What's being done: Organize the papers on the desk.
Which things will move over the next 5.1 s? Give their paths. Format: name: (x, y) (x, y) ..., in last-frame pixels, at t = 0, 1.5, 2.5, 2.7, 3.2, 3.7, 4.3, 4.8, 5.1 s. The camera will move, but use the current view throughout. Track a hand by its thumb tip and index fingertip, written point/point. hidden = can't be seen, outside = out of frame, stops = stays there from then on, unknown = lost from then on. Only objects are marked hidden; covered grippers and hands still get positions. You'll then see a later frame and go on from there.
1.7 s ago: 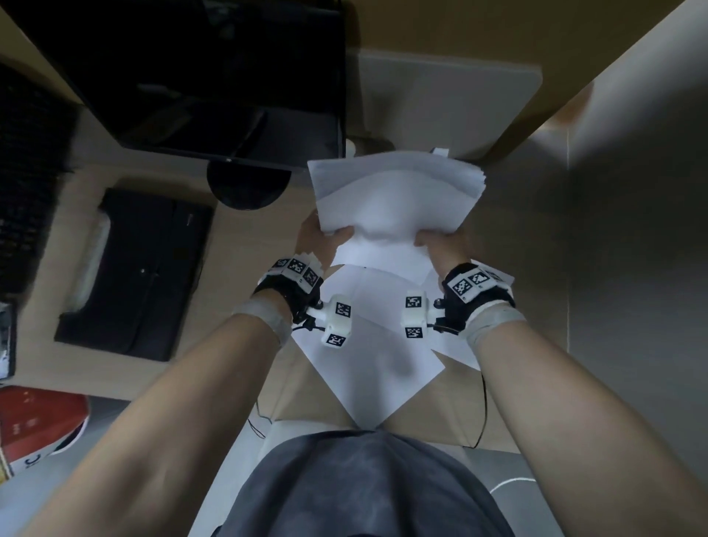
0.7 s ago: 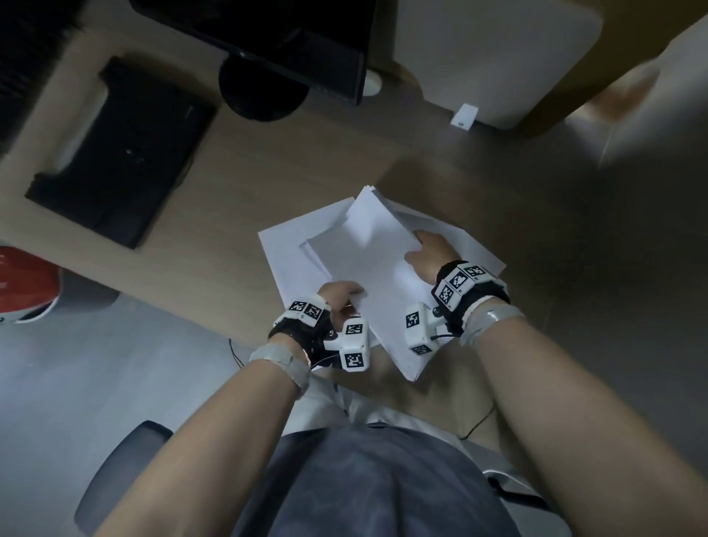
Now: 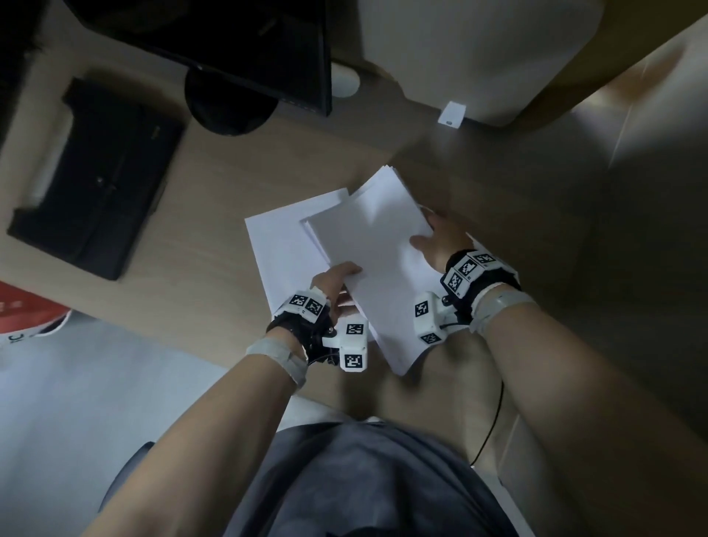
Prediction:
stack of white papers: (383, 266) (295, 242) (295, 254) (298, 258) (293, 251) (301, 194) (303, 219) (301, 215) (296, 176)
left hand: (361, 276)/(361, 278) (260, 232)/(242, 226) (265, 249)/(253, 253) (268, 255)/(264, 252) (253, 260)/(252, 247) (244, 214)/(244, 197) (244, 227)/(239, 202) (244, 223)/(238, 213) (236, 189)/(228, 186)
right hand: (411, 238)/(414, 213) (315, 237)/(373, 244) (307, 245)/(348, 260) (309, 253)/(334, 263) (311, 256)/(327, 247) (349, 236)/(346, 225) (357, 244)/(374, 212) (360, 227)/(365, 208) (361, 196)/(365, 187)

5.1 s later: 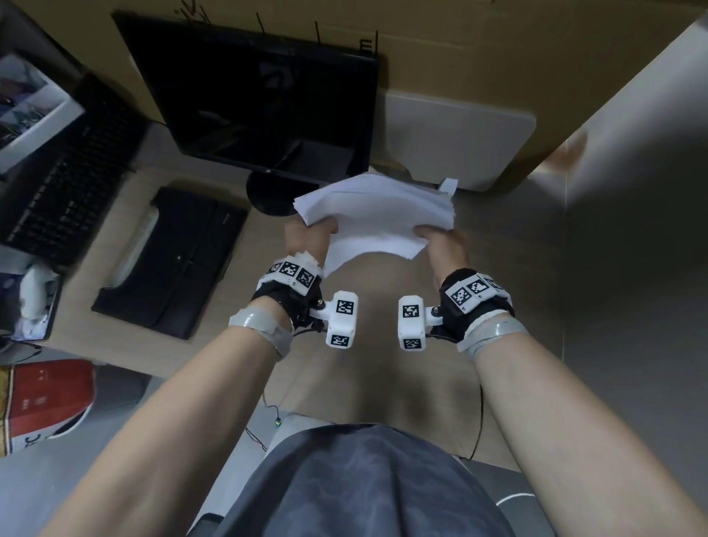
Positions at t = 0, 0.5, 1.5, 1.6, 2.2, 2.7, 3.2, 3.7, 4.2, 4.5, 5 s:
stack of white papers: (374, 219) (371, 252) (385, 242) (384, 264) (384, 288) (396, 278) (430, 195) (408, 258) (405, 251) (406, 255) (401, 219)
left hand: (335, 232)/(333, 228) (325, 264)/(321, 262) (340, 258)/(339, 261) (342, 267)/(339, 274) (343, 320)/(335, 310) (355, 316)/(351, 289) (379, 246)/(371, 223) (373, 274)/(358, 261) (366, 269)/(357, 247) (375, 274)/(359, 256) (364, 241)/(353, 231)
right hand: (416, 230)/(419, 223) (401, 271)/(408, 261) (411, 256)/(413, 253) (411, 273)/(414, 274) (409, 329)/(415, 334) (406, 311)/(410, 312) (438, 258)/(455, 259) (434, 289)/(439, 281) (430, 269)/(437, 260) (430, 271)/(434, 265) (431, 241)/(449, 237)

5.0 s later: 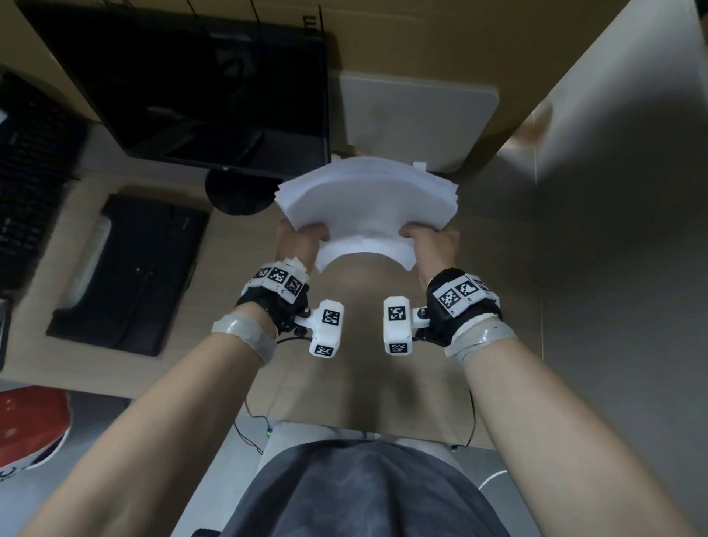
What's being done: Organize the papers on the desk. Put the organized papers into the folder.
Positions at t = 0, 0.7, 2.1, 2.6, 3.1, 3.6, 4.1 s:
stack of white papers: (367, 210) (366, 230) (379, 305) stops
black document folder: (135, 273) (135, 273) (129, 264) (152, 267) (252, 281) (264, 280) (267, 279)
left hand: (329, 237)/(318, 228) (328, 257)/(326, 252) (160, 278)/(152, 268) (131, 304)/(125, 282) (222, 318)/(221, 297) (225, 325)/(224, 303) (220, 314)/(226, 301)
right hand: (400, 232)/(418, 226) (381, 253)/(389, 249) (243, 272)/(249, 266) (198, 285)/(212, 275) (272, 312)/(278, 311) (272, 307)/(290, 283) (276, 296)/(289, 293)

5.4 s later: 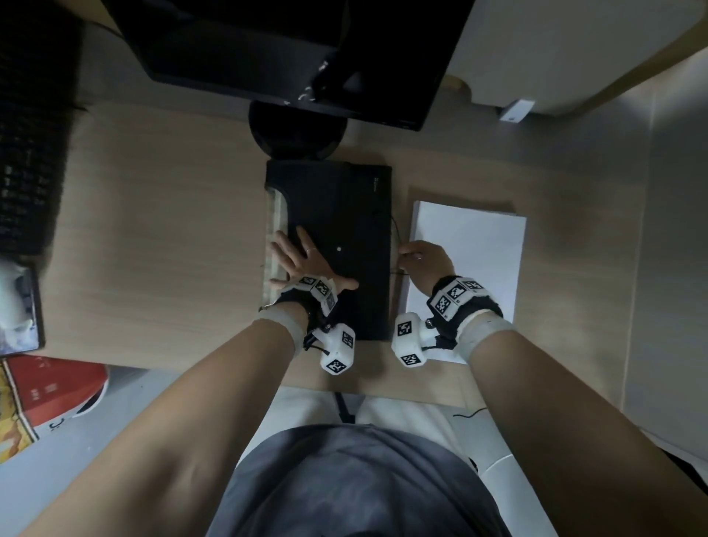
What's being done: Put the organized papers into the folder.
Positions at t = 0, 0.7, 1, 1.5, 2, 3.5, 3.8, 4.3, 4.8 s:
stack of white papers: (465, 277) (465, 277) (465, 277) (465, 277) (462, 281) (455, 279) (451, 279) (459, 211) (306, 223)
black document folder: (333, 249) (331, 253) (314, 251) (305, 252) (323, 253) stops
left hand: (358, 286)/(298, 230) (300, 253)/(291, 215) (225, 252)/(180, 201) (287, 275)/(228, 250) (342, 300)/(265, 259) (348, 300)/(275, 259) (348, 301)/(275, 258) (342, 305)/(270, 258) (245, 235)/(250, 256)
right hand: (402, 260)/(397, 253) (363, 268)/(354, 252) (308, 282)/(315, 252) (312, 273)/(311, 250) (472, 288)/(521, 291) (480, 299)/(498, 307) (476, 294)/(492, 298) (492, 234)/(506, 237) (325, 236)/(342, 236)

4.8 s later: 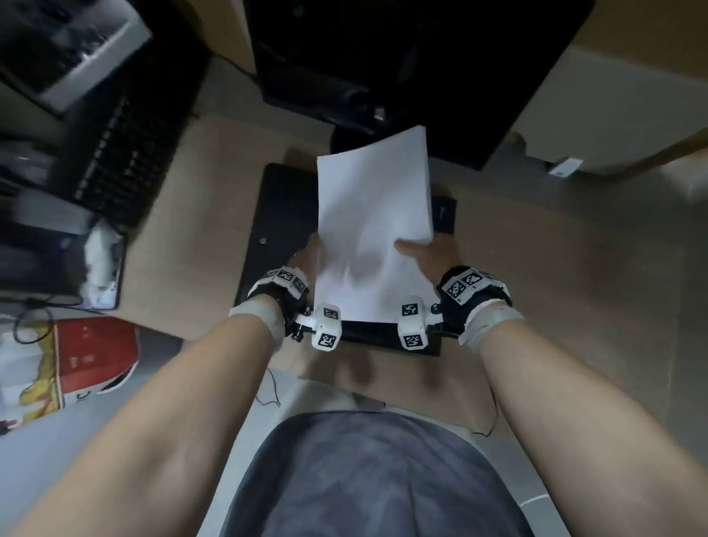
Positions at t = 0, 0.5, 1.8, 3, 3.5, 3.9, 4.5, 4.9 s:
stack of white papers: (373, 233) (331, 231) (278, 186) (276, 177) (283, 169) (314, 235) (315, 252) (311, 254)
left hand: (323, 233)/(317, 255) (301, 254)/(288, 247) (253, 200)/(234, 191) (251, 193)/(226, 188) (259, 185)/(249, 186) (285, 227)/(280, 234) (299, 231)/(285, 254) (293, 253)/(284, 264)
right hand: (396, 242)/(408, 246) (347, 244)/(356, 245) (305, 202)/(316, 185) (298, 191)/(309, 179) (311, 196)/(315, 193) (334, 232)/(347, 241) (347, 239)/(363, 257) (359, 245)/(359, 256)

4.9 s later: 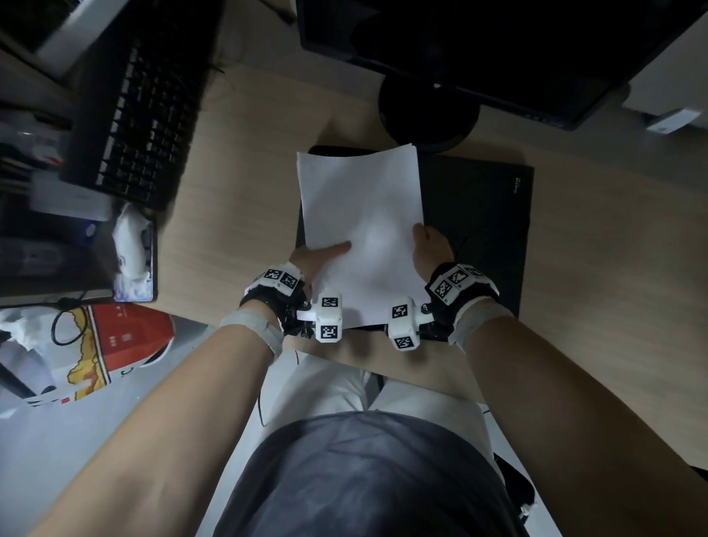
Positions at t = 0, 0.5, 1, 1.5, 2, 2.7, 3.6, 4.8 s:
stack of white papers: (363, 238) (351, 241) (348, 242) (345, 245) (352, 252) (358, 237) (370, 239) (382, 241)
black document folder: (448, 244) (448, 244) (439, 244) (430, 244) (438, 244) (451, 254) (449, 257) (476, 263)
left hand: (347, 240)/(333, 250) (326, 253)/(310, 252) (319, 254)/(309, 254) (317, 257)/(306, 256) (323, 253)/(306, 249) (336, 234)/(315, 230) (348, 241)/(319, 240) (364, 223)/(324, 232)
right hand: (419, 227)/(415, 238) (409, 256)/(471, 230) unknown

